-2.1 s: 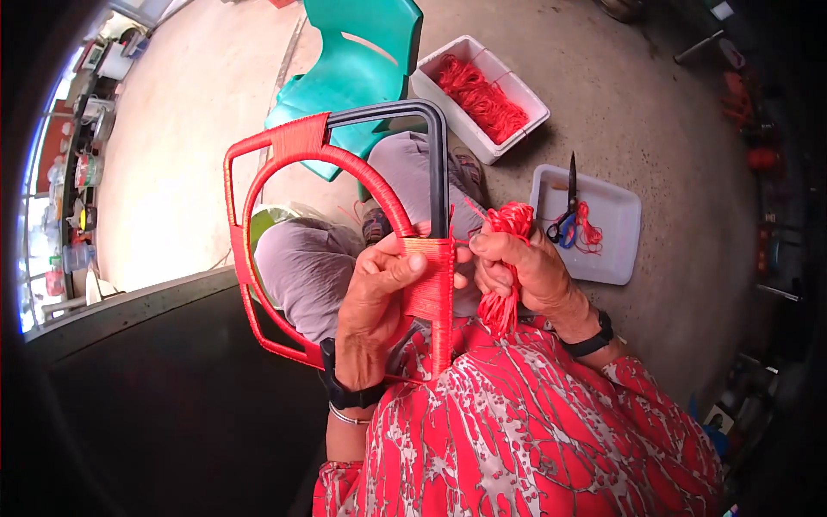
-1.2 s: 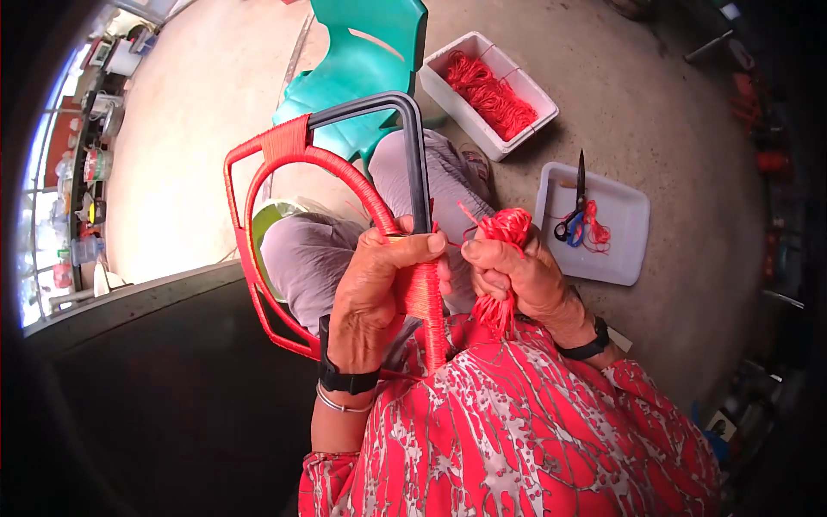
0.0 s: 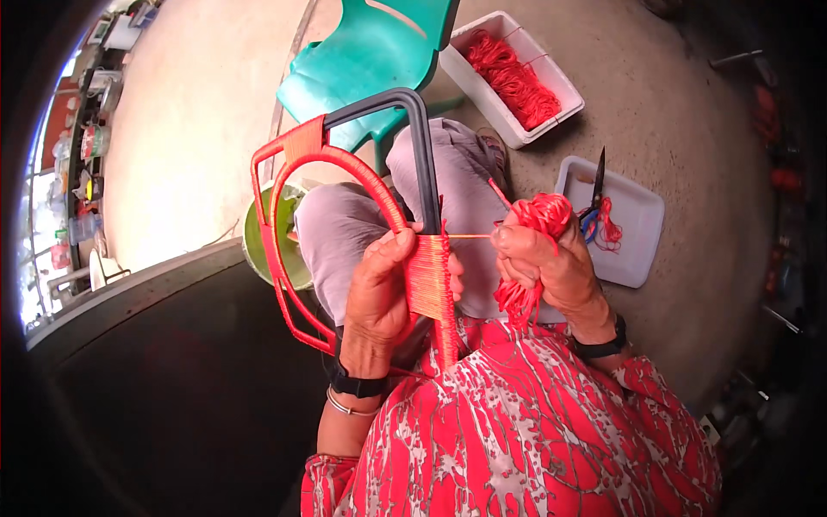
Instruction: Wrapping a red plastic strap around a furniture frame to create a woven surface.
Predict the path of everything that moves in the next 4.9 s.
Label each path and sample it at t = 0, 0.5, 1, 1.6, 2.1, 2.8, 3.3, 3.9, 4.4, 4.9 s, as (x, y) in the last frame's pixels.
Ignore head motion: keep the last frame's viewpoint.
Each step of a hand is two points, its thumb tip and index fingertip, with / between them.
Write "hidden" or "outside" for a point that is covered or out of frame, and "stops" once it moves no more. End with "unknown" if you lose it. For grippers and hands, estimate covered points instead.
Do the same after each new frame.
metal furniture frame partly wrapped in red: (351, 230) (355, 231) (365, 230) (375, 219) stops
bundle of red plastic strap: (532, 251) (561, 245) (568, 246) (545, 225) (545, 225) (540, 224) (541, 224) (538, 215) stops
left hand: (396, 233)/(426, 226) (429, 257)/(445, 232) (433, 240)/(449, 246) (451, 258)/(463, 251) (455, 254)/(452, 241) (449, 254)/(447, 241) (447, 255)/(443, 252) (448, 250)/(441, 246) (443, 241)/(447, 241) (444, 241)/(447, 238)
right hand: (501, 232)/(511, 249) (535, 224)/(550, 245) (545, 227)/(555, 237) (502, 212)/(505, 206) (497, 215)/(502, 207) (493, 210)/(498, 202) (494, 214)/(499, 206) (492, 205)/(495, 200) stops

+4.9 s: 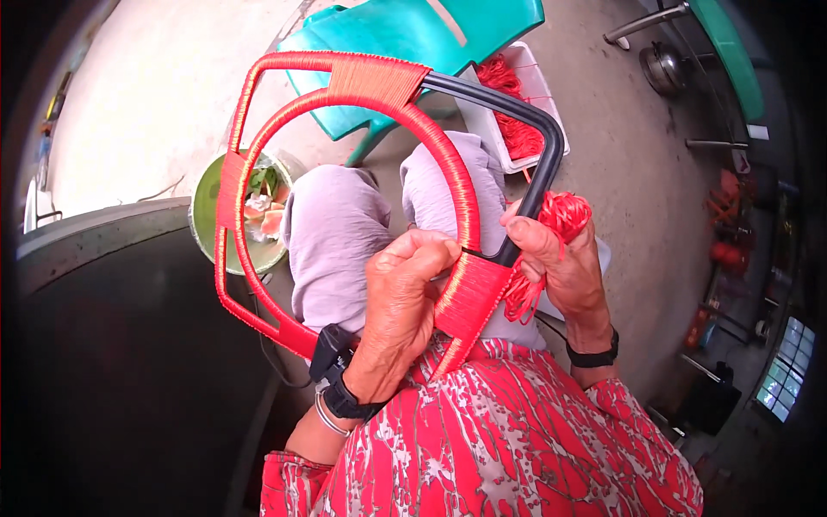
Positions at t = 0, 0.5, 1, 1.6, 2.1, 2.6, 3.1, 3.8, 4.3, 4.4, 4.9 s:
metal furniture frame partly wrapped in red: (379, 204) (371, 213) (361, 214) (343, 209) (340, 218) (352, 210) (357, 214) (369, 211) stops
bundle of red plastic strap: (550, 243) (532, 236) (559, 229) (668, 253) (621, 181) (438, 123) (436, 132) (419, 184) (458, 210) (497, 224) (543, 210)
left hand: (446, 247)/(449, 244) (443, 232)/(440, 236) (421, 222)/(424, 226) (404, 208)/(403, 207) (410, 215)/(413, 214) (434, 227)/(436, 216) (433, 231)/(436, 222) (437, 240)/(439, 227) (437, 237)/(438, 226) (435, 235)/(435, 225) (442, 233)/(438, 228)
right hand: (516, 224)/(512, 218) (507, 209)/(507, 226) (541, 208)/(534, 196) (694, 249)/(692, 237) (639, 176)/(632, 150) (398, 173)/(396, 171) (419, 220)/(414, 211) (482, 225)/(460, 217) (506, 244)/(496, 219) (525, 249)/(524, 226) (599, 174)/(580, 181)

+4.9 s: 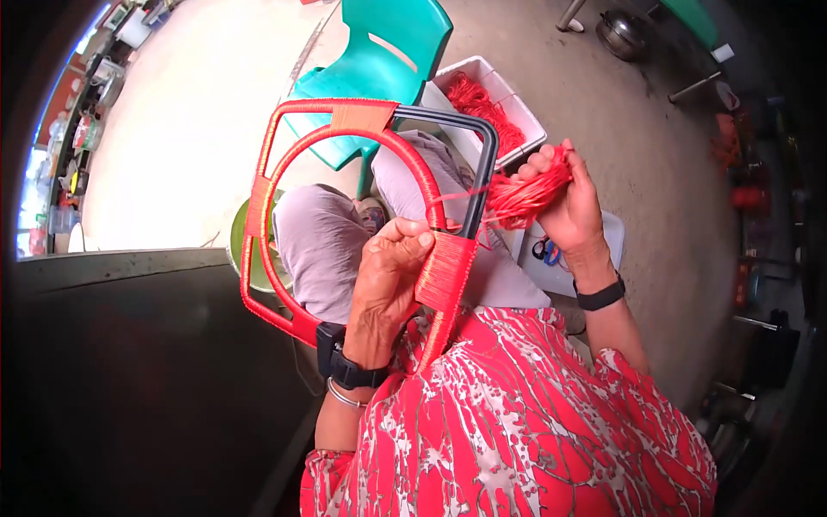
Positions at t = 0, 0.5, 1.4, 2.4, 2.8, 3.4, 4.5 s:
bundle of red plastic strap: (527, 194) (515, 243) (519, 244) (549, 265) (555, 275) (586, 290) (533, 258)
left hand: (430, 233)/(425, 229) (425, 238)/(425, 233) (431, 229)/(442, 230) (431, 233)/(439, 235) stops
right hand: (571, 143)/(554, 155) (486, 225)/(473, 216) (484, 242)/(494, 246) (527, 260)/(530, 258) (533, 282)/(536, 277) (570, 289)/(580, 292) (502, 245)/(499, 246)

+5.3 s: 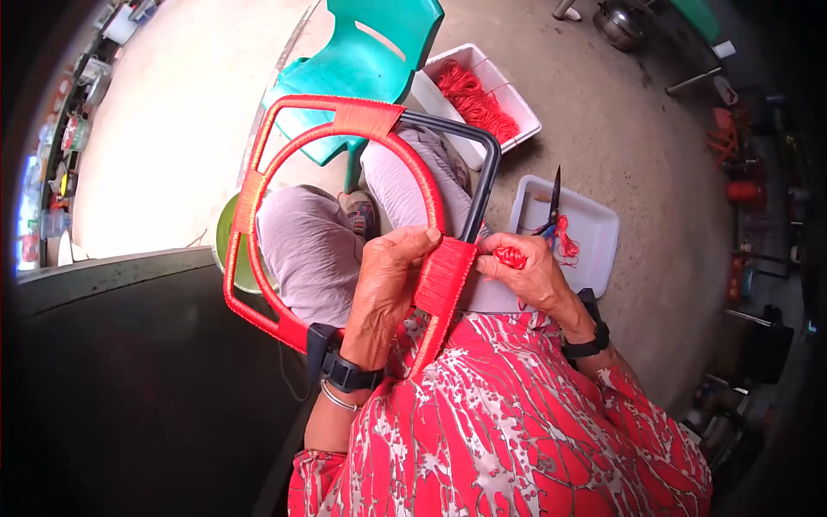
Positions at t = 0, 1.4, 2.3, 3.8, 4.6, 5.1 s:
metal furniture frame partly wrapped in red: (355, 227) (361, 224) (355, 226) (322, 227) (299, 252) (300, 248)
bundle of red plastic strap: (512, 260) (541, 267) (522, 271) (521, 266) (415, 312) (412, 307)
left hand: (431, 233)/(439, 236) (449, 243)/(456, 243) (418, 238)/(430, 238) (416, 266)/(409, 247) (359, 271)/(368, 261) (366, 269)/(372, 262)
right hand: (479, 264)/(481, 258) (519, 265)/(524, 265) (490, 272)/(497, 279) (480, 263)/(488, 273) (372, 342)/(381, 327) (370, 331)/(385, 321)

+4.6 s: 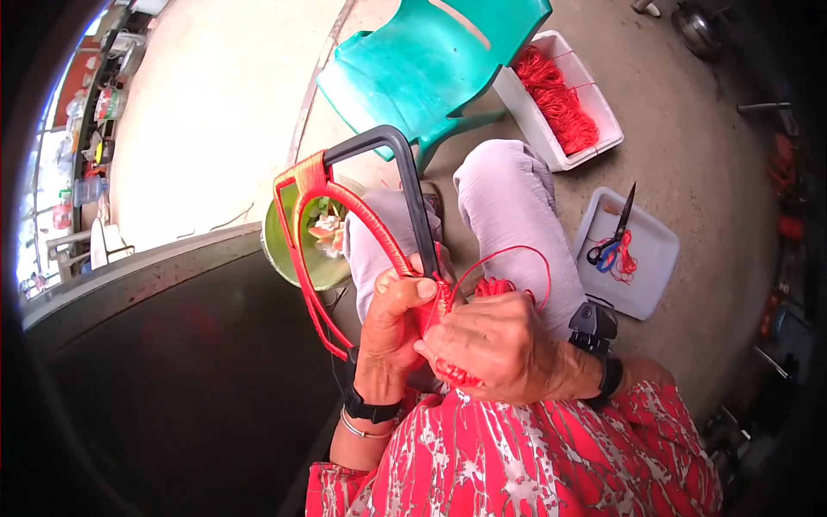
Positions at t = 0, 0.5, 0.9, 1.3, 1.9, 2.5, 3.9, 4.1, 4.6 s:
metal furniture frame partly wrapped in red: (362, 258) (363, 254) (366, 252) (364, 251) (364, 253) (352, 274) (393, 260) (391, 259) (385, 250)
bundle of red plastic strap: (476, 333) (474, 331) (558, 272) (540, 253) (545, 253) (571, 348) (587, 272) (554, 286) (580, 319)
left hand: (424, 283)/(432, 272) (430, 282)/(436, 272) (437, 277)/(449, 271) (433, 280)/(446, 270) (430, 279)/(446, 268) (416, 317)/(428, 286) (460, 250)/(479, 250) (449, 251)/(472, 248) (462, 287)/(474, 267)
right hand: (430, 356)/(442, 346) (432, 349)/(448, 343) (514, 267)/(526, 274) (505, 231)/(517, 244) (510, 235)/(523, 241) (510, 366)/(521, 355) (569, 251)/(580, 217) (547, 308)/(555, 255) (586, 333)/(581, 296)

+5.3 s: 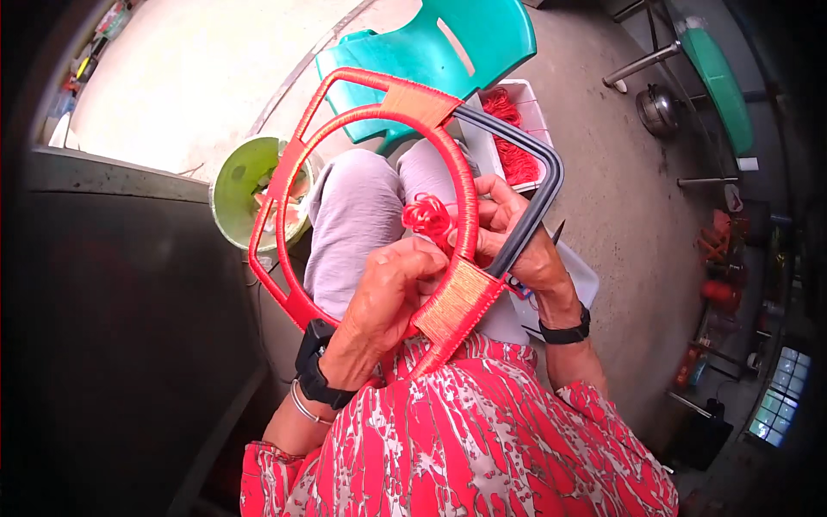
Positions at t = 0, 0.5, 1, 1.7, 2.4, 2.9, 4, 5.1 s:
bundle of red plastic strap: (430, 221) (432, 231) (429, 229) (472, 220) (597, 278) (558, 302) (521, 279) (529, 285)
left hand: (434, 254)/(444, 250) (444, 244)/(446, 230) (431, 243)/(437, 229) (428, 246)/(424, 229) (449, 252)/(465, 248) (448, 247)/(459, 255) (436, 252)/(447, 250) (447, 268)/(452, 269)
right hand: (463, 235)/(462, 192) (467, 245)/(466, 207) (509, 275)/(495, 250) (465, 230)/(475, 197) (570, 291)/(589, 260) (548, 297)/(551, 293) (490, 276)/(504, 274) (491, 295)/(507, 282)

